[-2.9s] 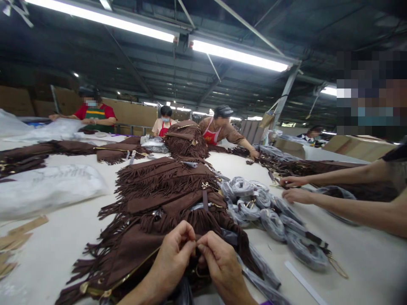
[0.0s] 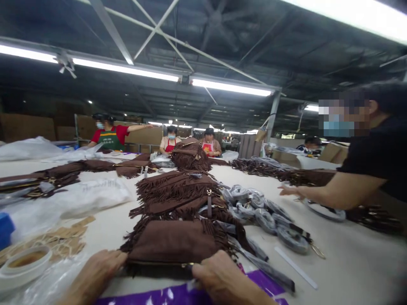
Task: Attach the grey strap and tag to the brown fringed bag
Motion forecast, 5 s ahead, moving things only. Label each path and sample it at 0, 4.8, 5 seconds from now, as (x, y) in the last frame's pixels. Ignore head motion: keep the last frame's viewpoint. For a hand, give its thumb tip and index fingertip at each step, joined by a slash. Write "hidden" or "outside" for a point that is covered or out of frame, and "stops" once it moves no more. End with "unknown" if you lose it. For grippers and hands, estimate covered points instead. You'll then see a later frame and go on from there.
brown fringed bag: (173, 243) (195, 212) (202, 230)
grey plastic-wrapped strap: (267, 269) (141, 210) (141, 209)
left hand: (114, 264)/(125, 269) (151, 246)/(156, 234) (140, 242)/(149, 231)

